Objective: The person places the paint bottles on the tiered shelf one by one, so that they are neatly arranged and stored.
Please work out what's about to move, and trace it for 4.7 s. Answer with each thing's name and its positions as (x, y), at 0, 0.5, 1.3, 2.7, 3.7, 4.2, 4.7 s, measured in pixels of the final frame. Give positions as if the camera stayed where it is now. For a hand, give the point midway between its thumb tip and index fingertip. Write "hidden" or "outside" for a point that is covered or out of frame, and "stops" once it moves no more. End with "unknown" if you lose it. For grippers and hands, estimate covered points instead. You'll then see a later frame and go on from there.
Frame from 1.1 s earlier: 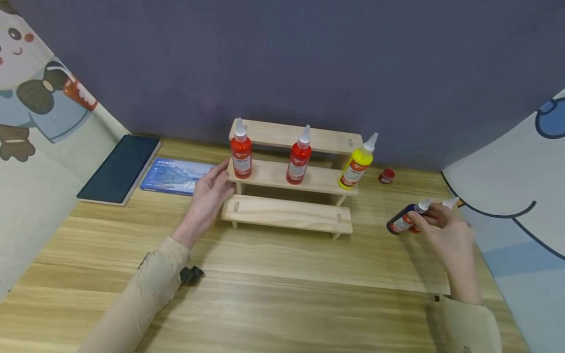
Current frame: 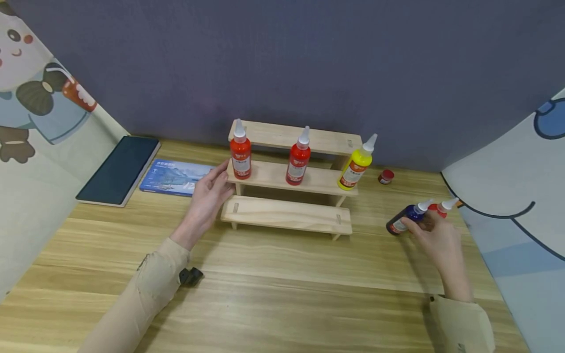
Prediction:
dark blue paint bottle: (407, 219) (407, 218) (412, 212) (356, 204) (348, 207) stops
right hand: (415, 220) (416, 220) (423, 210) (363, 199) (355, 204) stops

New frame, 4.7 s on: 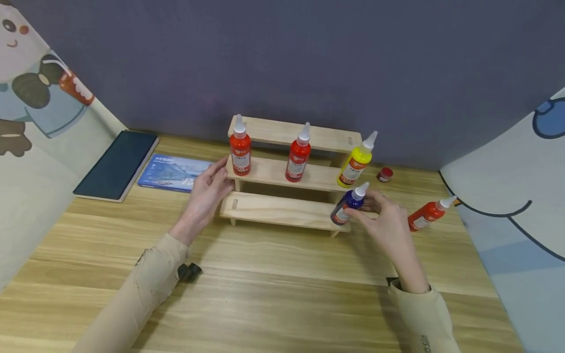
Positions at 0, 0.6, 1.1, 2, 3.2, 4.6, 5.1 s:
right hand: (355, 204) (359, 201) (389, 195) (465, 195) (447, 211) (442, 211) (446, 209)

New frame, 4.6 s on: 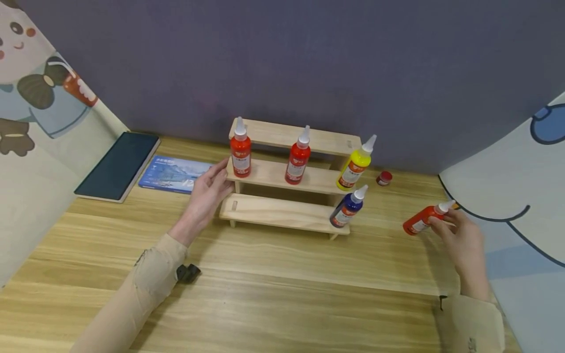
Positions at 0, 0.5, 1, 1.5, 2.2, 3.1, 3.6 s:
orange-red paint bottle: (425, 219) (425, 217) (425, 212) (416, 215) (389, 222) (322, 209) (296, 203)
right hand: (441, 215) (445, 212) (446, 209) (438, 211) (406, 216) (334, 205) (303, 197)

